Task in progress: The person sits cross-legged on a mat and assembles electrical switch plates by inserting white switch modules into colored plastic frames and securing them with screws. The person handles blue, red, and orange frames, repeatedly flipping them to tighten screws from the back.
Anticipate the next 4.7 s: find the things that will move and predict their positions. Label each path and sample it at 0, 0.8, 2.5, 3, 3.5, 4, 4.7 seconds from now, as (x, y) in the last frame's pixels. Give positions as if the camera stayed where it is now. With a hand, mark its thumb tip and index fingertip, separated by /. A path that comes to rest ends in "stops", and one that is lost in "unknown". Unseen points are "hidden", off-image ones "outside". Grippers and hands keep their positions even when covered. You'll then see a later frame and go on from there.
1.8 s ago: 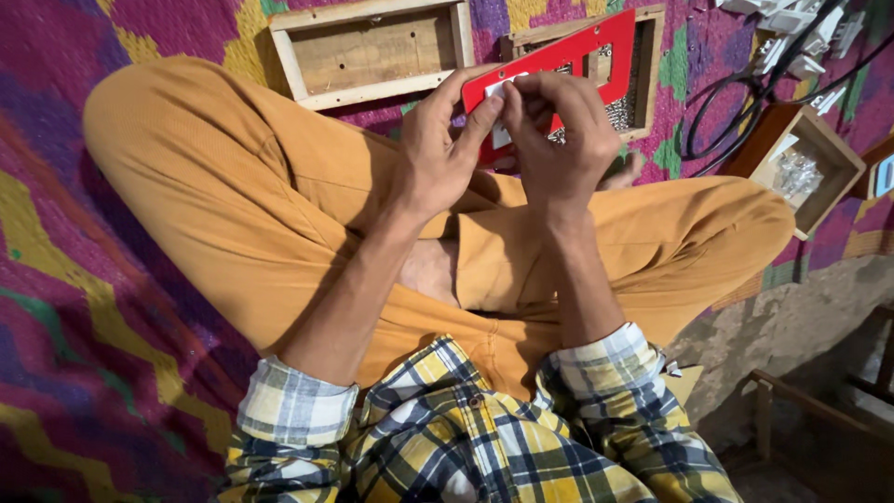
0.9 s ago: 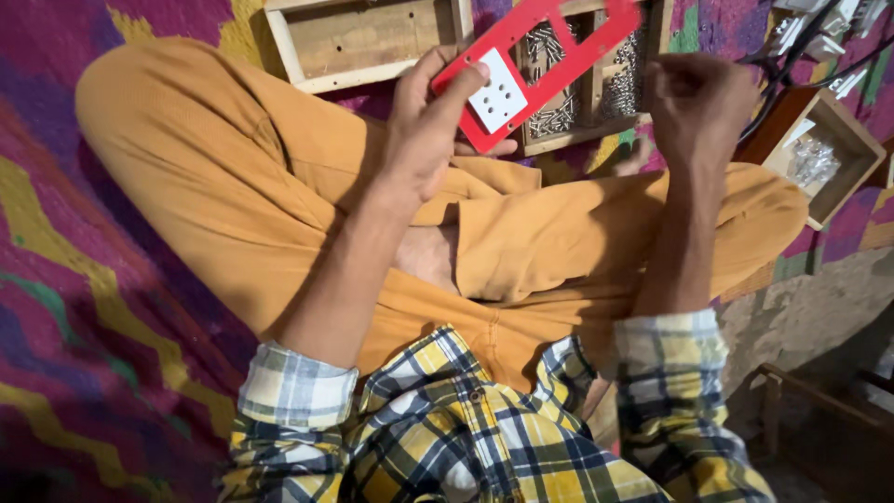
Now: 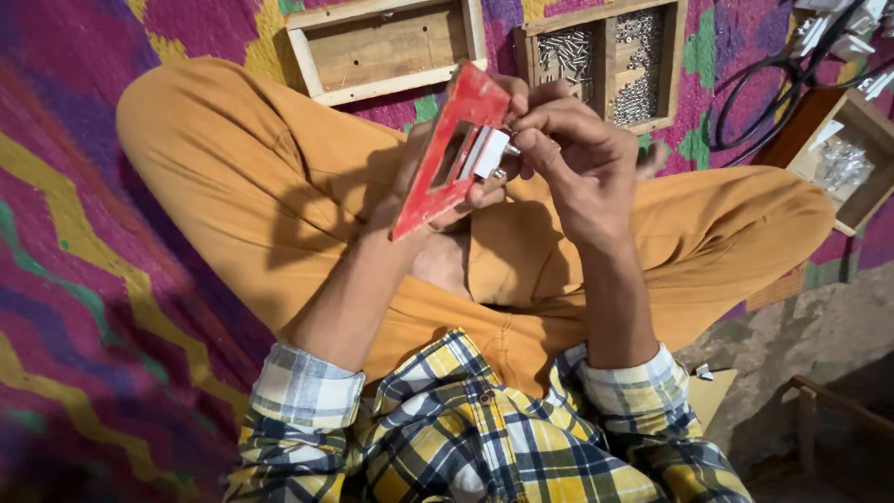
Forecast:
red switch plate frame: (447, 148) (443, 167) (391, 132) (598, 57) (592, 52) (566, 80) (532, 69)
white five-pin socket module: (489, 152) (491, 155) (475, 137) (544, 120) (536, 125) (539, 160) (511, 148)
white rocker switch module: hidden hidden hidden hidden hidden (548, 121) (518, 108)
left hand: (477, 94)/(515, 97) (466, 104)/(508, 117) (452, 80)/(493, 80) (524, 81)/(536, 77) (529, 102)/(528, 66) (538, 145)/(542, 86) (484, 113)/(511, 87)
right hand: (527, 137)/(524, 126) (524, 136)/(523, 129) (502, 145)/(511, 104) unknown

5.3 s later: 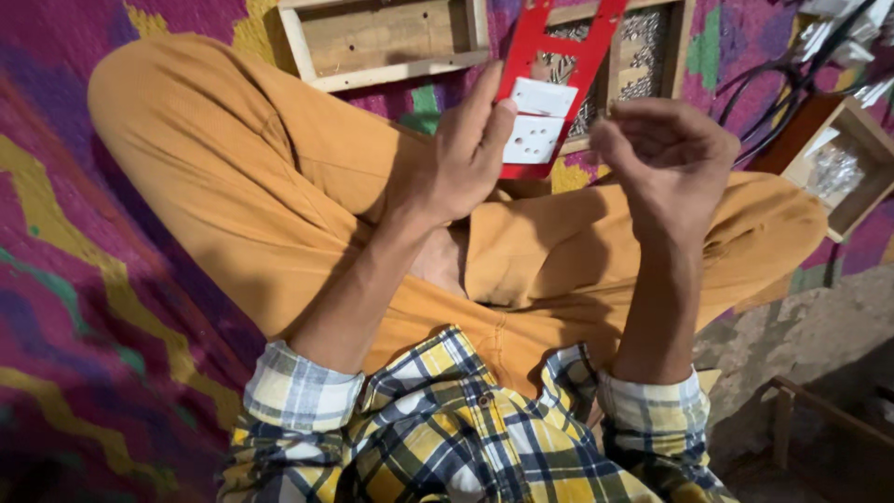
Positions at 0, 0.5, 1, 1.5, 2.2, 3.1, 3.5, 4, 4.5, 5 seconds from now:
red switch plate frame: (555, 59) (564, 63) (555, 71) (550, 81) (494, 117) (456, 96) (449, 95) (529, 61) (570, 85) (559, 97)
white five-pin socket module: (532, 140) (534, 145) (535, 150) (518, 160) (480, 189) (464, 180) (460, 175) (514, 154) (552, 156) (543, 166)
white rocker switch module: (543, 98) (534, 106) (548, 107) (534, 115) (494, 147) (466, 129) (460, 127) (521, 114) (560, 122) (552, 135)
white rocker switch module: hidden hidden hidden hidden hidden hidden hidden hidden (719, 35) (556, 110)
left hand: (509, 100)/(514, 60) (519, 126)/(517, 81) (523, 106)/(540, 87) (503, 109)/(525, 82) (492, 121)/(522, 100) (451, 99)/(503, 93) (453, 102)/(500, 89) (516, 72)/(521, 65) (552, 115)/(546, 70) (540, 113)/(552, 88)
right hand: (595, 112)/(604, 103) (536, 116)/(536, 109) (644, 91)/(640, 64) (632, 94)/(631, 88) (533, 144)/(527, 137) (508, 148)/(526, 117) (500, 152)/(504, 133) unknown

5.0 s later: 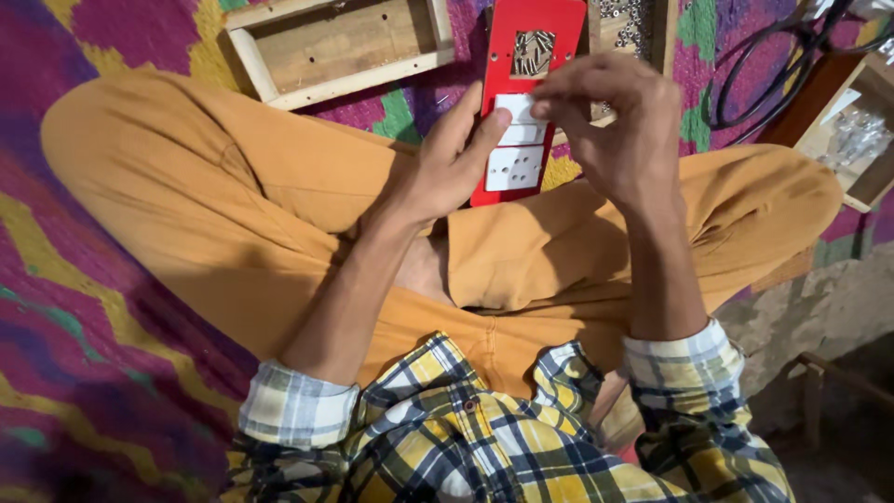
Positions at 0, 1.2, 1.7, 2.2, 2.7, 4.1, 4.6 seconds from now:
red switch plate frame: (525, 95) (486, 76) (491, 89) (487, 85) (486, 79) (484, 65) (475, 97)
white five-pin socket module: (514, 168) (493, 145) (497, 158) (490, 157) (493, 146) (472, 148) (445, 175)
white rocker switch module: (521, 134) (492, 105) (494, 121) (484, 123) (487, 110) (477, 107) (457, 130)
white rocker switch module: (520, 109) (491, 76) (491, 92) (492, 89) (486, 81) (481, 73) (466, 98)
left hand: (506, 113)/(519, 85) (466, 90)/(477, 62) (473, 100)/(481, 80) (468, 101)/(477, 77) (466, 95)/(473, 72) (443, 74)/(455, 44) (432, 81)/(471, 44)
right hand: (553, 106)/(554, 91) (562, 89)/(562, 75) (524, 105)/(521, 85) (490, 119)/(478, 102) (498, 111)/(498, 83) (608, 77)/(610, 71) (627, 72)/(625, 65)

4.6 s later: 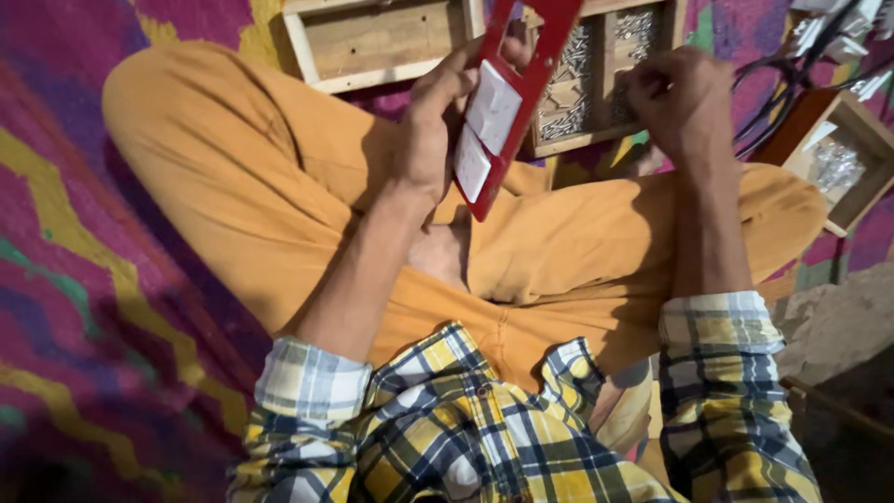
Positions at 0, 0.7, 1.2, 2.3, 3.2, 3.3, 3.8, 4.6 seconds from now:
red switch plate frame: (506, 92) (487, 132) (460, 124) (473, 100) (541, 119) (536, 120) (524, 110) (542, 104)
white five-pin socket module: (471, 165) (454, 209) (458, 201) (485, 173) (521, 179) (516, 179) (514, 172) (521, 172)
white rocker switch module: (486, 123) (472, 173) (462, 166) (484, 140) (537, 148) (534, 150) (524, 136) (531, 138)
white rocker switch module: (497, 92) (488, 146) (468, 138) (484, 111) (549, 125) (546, 128) (529, 109) (535, 116)
white five-pin socket module: hidden hidden hidden hidden (582, 78) (566, 86) (531, 62) (548, 69)
left hand: (467, 73)/(505, 43) (477, 121)/(508, 112) (453, 105)/(492, 92) (466, 64)/(500, 62) (529, 109)/(517, 47) (524, 113)/(517, 45) (505, 77)/(504, 34) (518, 103)/(514, 44)
right hand: (642, 84)/(640, 78) (527, 140)/(524, 129) (493, 143)/(507, 115) (530, 127)/(535, 111) (617, 71)/(617, 44) (585, 67)/(583, 43) (576, 121)/(564, 97) (546, 80)/(551, 85)

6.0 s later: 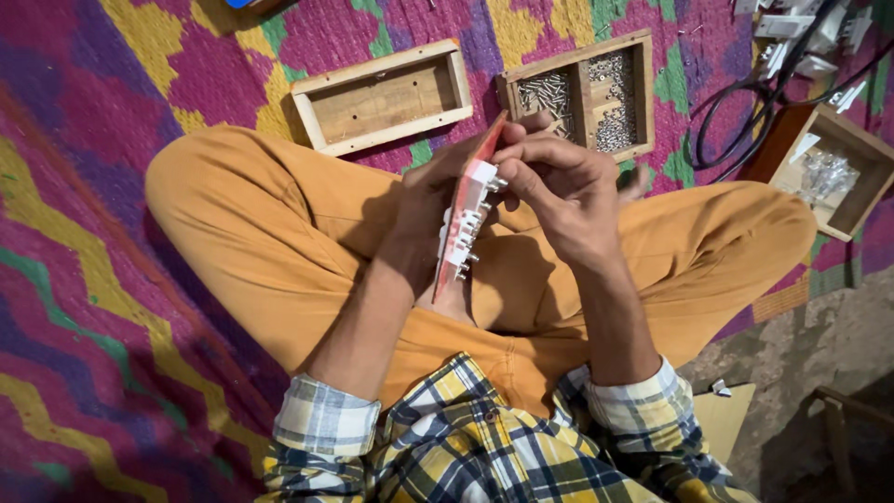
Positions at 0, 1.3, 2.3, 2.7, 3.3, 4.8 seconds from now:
red switch plate frame: (465, 207) (428, 194) (488, 162) (486, 143) (485, 131) (462, 169)
white five-pin socket module: (455, 258) (454, 248) (487, 221) (494, 204) (489, 189) (449, 232)
white rocker switch module: (462, 231) (446, 223) (489, 190) (495, 172) (493, 157) (453, 192)
white rocker switch module: (468, 212) (442, 204) (493, 166) (497, 148) (497, 137) (456, 165)
white five-pin socket module: (479, 180) (438, 173) (486, 124) (482, 108) (484, 103) (465, 116)
left hand: (461, 140)/(514, 130) (452, 133)/(496, 123) (487, 130)/(472, 100) (492, 118)/(469, 90) (489, 122)/(466, 94) (455, 112)/(474, 99)
right hand: (510, 168)/(503, 158) (462, 195)/(472, 169) (537, 121)/(544, 107) (539, 127)/(554, 117) (556, 115)/(549, 105) (601, 112)/(591, 105)

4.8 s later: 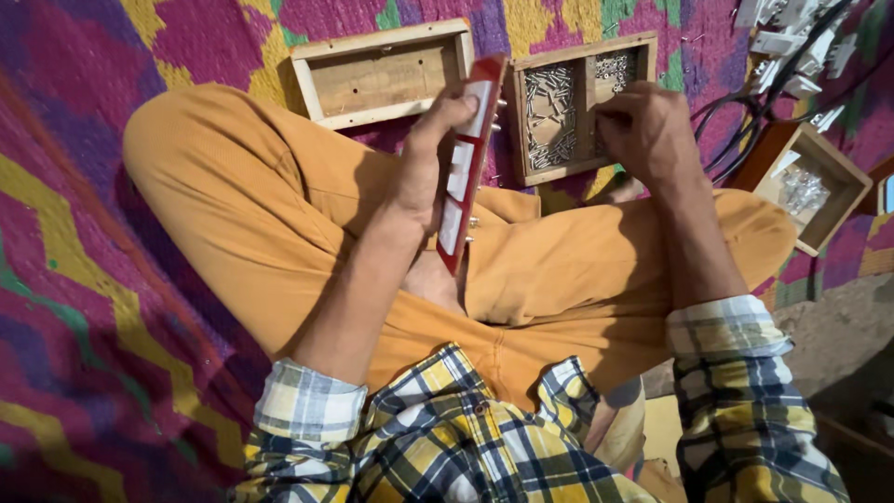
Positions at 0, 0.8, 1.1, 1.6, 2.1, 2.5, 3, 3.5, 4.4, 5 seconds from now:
red switch plate frame: (469, 162) (475, 181) (475, 179) (466, 178) (481, 165) (486, 132) (498, 139) (482, 147) (484, 155) (490, 161)
white five-pin socket module: (451, 226) (442, 245) (445, 243) (442, 239) (478, 228) (492, 197) (498, 202) (487, 205) (456, 215) (459, 219)
white rocker switch module: (458, 186) (460, 201) (461, 200) (456, 197) (479, 184) (495, 161) (506, 167) (490, 169) (472, 174) (479, 176)
white rocker switch module: (464, 158) (470, 176) (471, 173) (467, 170) (483, 158) (482, 136) (492, 142) (478, 144) (482, 149) (493, 149)
white five-pin socket module: (478, 108) (497, 134) (496, 132) (494, 128) (478, 112) (484, 90) (500, 98) (483, 102) (500, 103) (512, 108)
left hand: (469, 102)/(487, 91) (476, 126)/(506, 138) (476, 125)/(503, 146) (479, 125)/(491, 155) (488, 134)/(486, 103) (497, 141)/(458, 79) (504, 148)/(449, 81) (493, 149)/(457, 89) (477, 139)/(511, 133) (477, 138)/(511, 146)
right hand: (609, 115)/(600, 108) (510, 146)/(515, 133) (516, 139)/(517, 131) (537, 129)/(525, 119) (559, 127)/(555, 111) (559, 129)/(560, 113) (529, 140)/(533, 130) (516, 163)/(514, 150) (605, 106)/(609, 95) (522, 152)/(554, 133)

